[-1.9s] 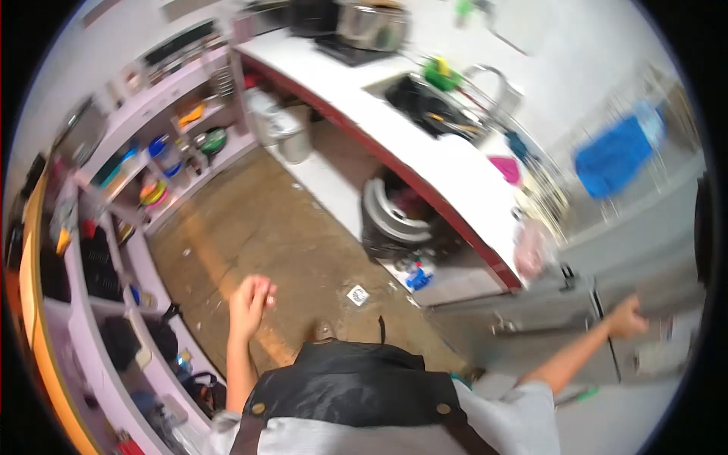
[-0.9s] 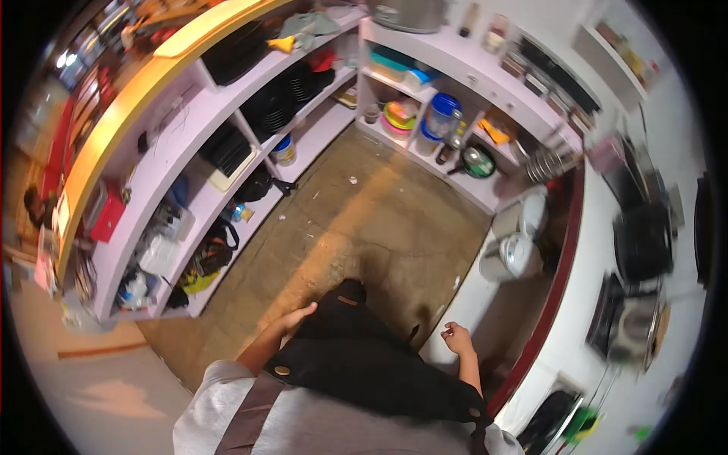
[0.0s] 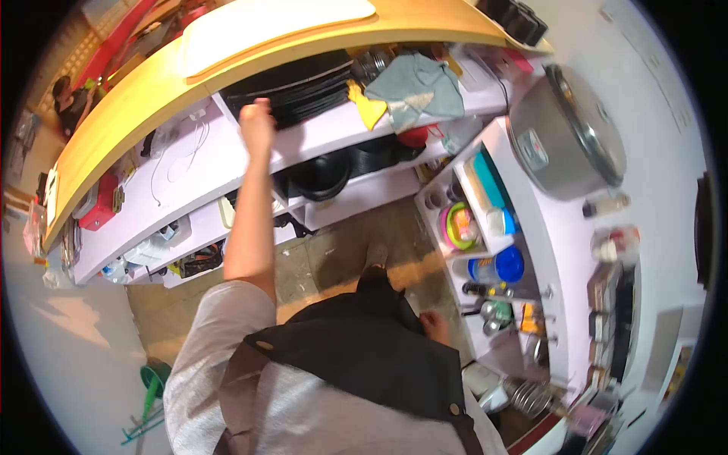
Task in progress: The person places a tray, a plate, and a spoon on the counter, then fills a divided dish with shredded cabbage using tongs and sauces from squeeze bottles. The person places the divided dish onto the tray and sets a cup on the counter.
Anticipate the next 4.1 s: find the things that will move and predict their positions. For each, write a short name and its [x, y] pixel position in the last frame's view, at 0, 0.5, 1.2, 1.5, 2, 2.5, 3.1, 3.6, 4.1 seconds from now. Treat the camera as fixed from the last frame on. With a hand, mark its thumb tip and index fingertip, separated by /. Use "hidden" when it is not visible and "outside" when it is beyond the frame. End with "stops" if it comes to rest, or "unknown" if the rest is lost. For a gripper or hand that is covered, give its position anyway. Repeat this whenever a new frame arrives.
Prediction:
black rectangular plate: [290, 82] [291, 87] [401, 79] [356, 18] [251, 18] stops
grey-green cloth: [416, 88] [416, 88] [416, 88] [416, 88] [416, 88] [407, 89] [423, 89] [429, 100] [429, 100]
left hand: [265, 104]/[271, 118] [235, 96]/[240, 109] [297, 99]/[309, 94] [315, 133]/[326, 137] [288, 144]/[297, 146] [358, 125]/[362, 129] [332, 154]/[333, 150] [328, 161]/[330, 158] [325, 163]/[328, 160]
right hand: [422, 315]/[422, 316] [349, 57]/[347, 65] [516, 70]/[518, 78] [457, 11]/[460, 17] [303, 1]/[311, 11] [382, 86]/[384, 83] [429, 47]/[438, 40] [386, 82]/[390, 80] [373, 85]/[378, 85]

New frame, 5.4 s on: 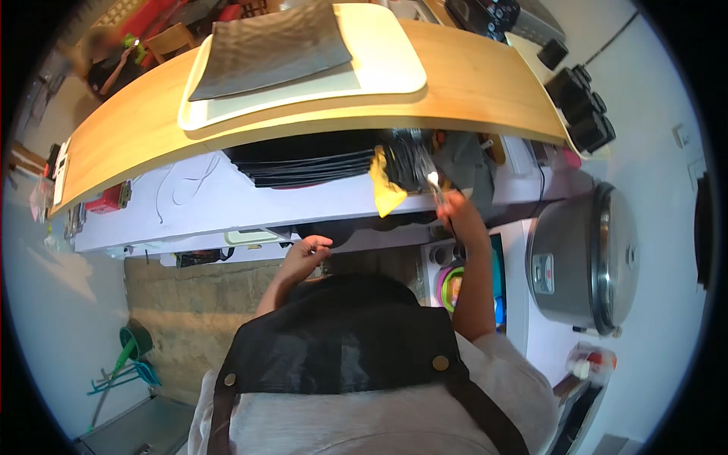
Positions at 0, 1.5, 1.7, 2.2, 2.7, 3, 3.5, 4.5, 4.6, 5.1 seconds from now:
metal spoon and fork: [436, 188] [260, 38] [259, 41] [276, 39] stops
left hand: [325, 250]/[329, 244] [245, 240]/[249, 235] [254, 246]/[259, 240] [265, 239]/[267, 242] [387, 241]/[396, 250] [399, 323]/[416, 295] [235, 351]/[229, 350] [181, 301]/[185, 306] [190, 305]/[195, 309] [247, 294]/[244, 292]
right hand: [445, 206]/[438, 204] [281, 39]/[285, 28] [281, 40]/[285, 26] [337, 6]/[330, 2] [362, 267]/[372, 243] [365, 310]/[366, 302] [258, 299]/[252, 285] [261, 233]/[263, 218] [255, 238]/[255, 223] [275, 328]/[290, 312]

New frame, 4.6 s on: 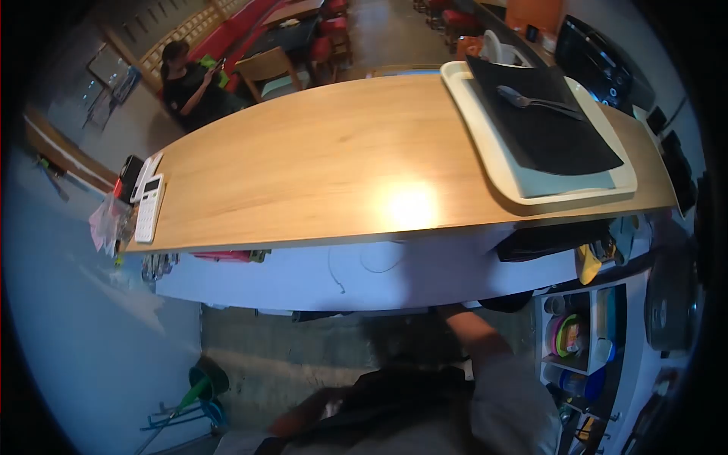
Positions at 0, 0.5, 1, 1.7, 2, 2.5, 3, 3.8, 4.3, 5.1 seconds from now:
black three-compartment dish: hidden [467, 385] outside [614, 448] hidden hidden hidden hidden hidden hidden
left hand: [357, 381]/[350, 381] [419, 362]/[409, 359] [500, 403]/[504, 390] [627, 435]/[612, 452] unknown
right hand: [432, 303]/[429, 286] [464, 396]/[481, 377] outside unknown

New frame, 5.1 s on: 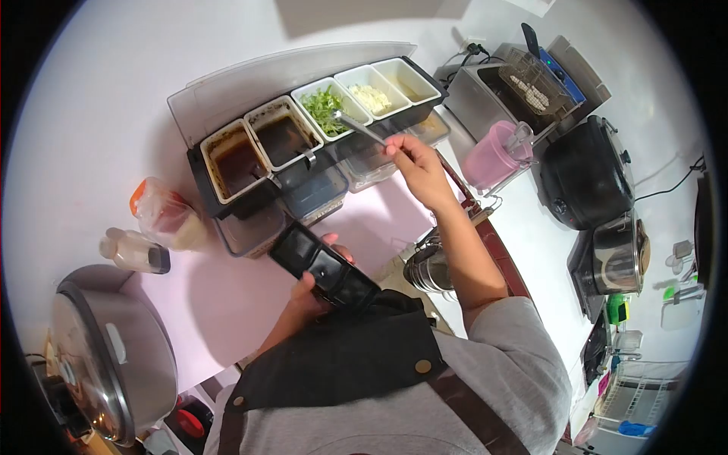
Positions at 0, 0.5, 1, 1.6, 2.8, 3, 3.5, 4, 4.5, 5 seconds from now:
black three-compartment dish: [324, 267] [338, 244] [338, 243] [347, 244] [361, 238] [368, 231] [378, 201] [378, 196] [389, 189] [398, 187]
small metal tongs: [366, 131] [380, 211] [385, 211] [386, 213] [389, 95] [380, 91] [395, 84] [381, 98] [404, 77] [403, 85]
left hand: [304, 279]/[333, 238] [313, 253]/[366, 210] [308, 244]/[369, 216] [317, 242]/[376, 218] [356, 261]/[371, 224] [371, 255]/[366, 207] [373, 218]/[374, 191] [373, 210]/[371, 180] [377, 195]/[383, 176] [373, 181]/[384, 171]
right hand: [392, 152]/[385, 148] [388, 204]/[376, 210] [391, 200]/[378, 219] [394, 204]/[379, 221] [406, 104]/[399, 84] [396, 91]/[394, 84] [417, 86]/[420, 85] [402, 90]/[402, 88] [422, 82]/[422, 79] [420, 96]/[420, 91]

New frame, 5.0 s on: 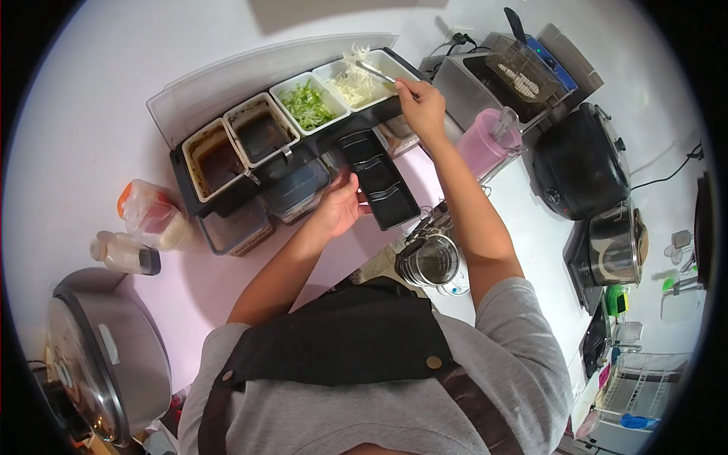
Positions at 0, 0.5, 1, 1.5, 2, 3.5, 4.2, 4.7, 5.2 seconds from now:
small metal tongs: [381, 75] [388, 129] [397, 129] [389, 127] [380, 130] [377, 140] [394, 111] [363, 74] [359, 80]
left hand: [352, 174]/[364, 163] [350, 160]/[365, 147] [354, 168]/[362, 154] [351, 167]/[363, 159] [350, 168]/[363, 158] [350, 172]/[360, 162] [349, 172]/[359, 162] stops
right hand: [399, 85]/[399, 80] [406, 138]/[404, 131] [419, 130]/[411, 124] [411, 126]/[405, 122] [404, 126]/[397, 121] [399, 129]/[401, 129] [412, 108]/[413, 106] [386, 67]/[391, 67] [376, 74]/[384, 73]

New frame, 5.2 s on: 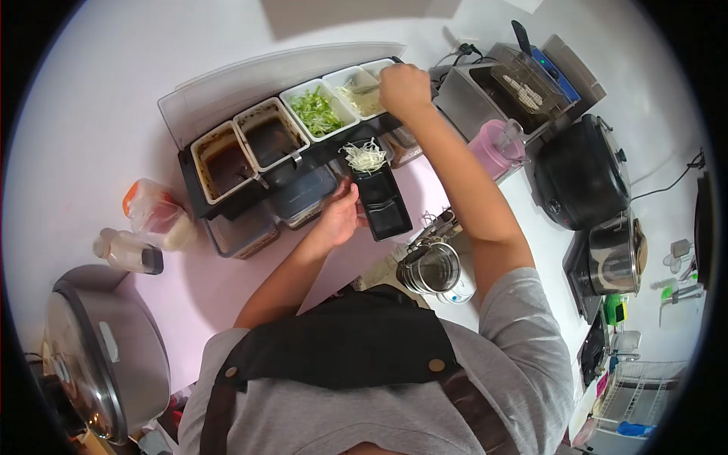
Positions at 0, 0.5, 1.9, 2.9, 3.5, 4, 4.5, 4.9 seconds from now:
black three-compartment dish: [379, 190] [379, 188] hidden [311, 259] [237, 314] [220, 320] [219, 313] [206, 313]
clear condiment caddy lid: [275, 73] [275, 73] [275, 73] [266, 79] [273, 84] [286, 123] [277, 128] [277, 128]
small metal tongs: [369, 89] [397, 78] [395, 150] [368, 96] [368, 96] hidden hidden hidden
right hand: [385, 84]/[393, 83] [418, 78]/[425, 78] [418, 150]/[419, 147] [340, 49]/[335, 35] [360, 64]/[354, 59] [350, 124]/[340, 104] [330, 145]/[323, 120] [146, 253]/[148, 202]

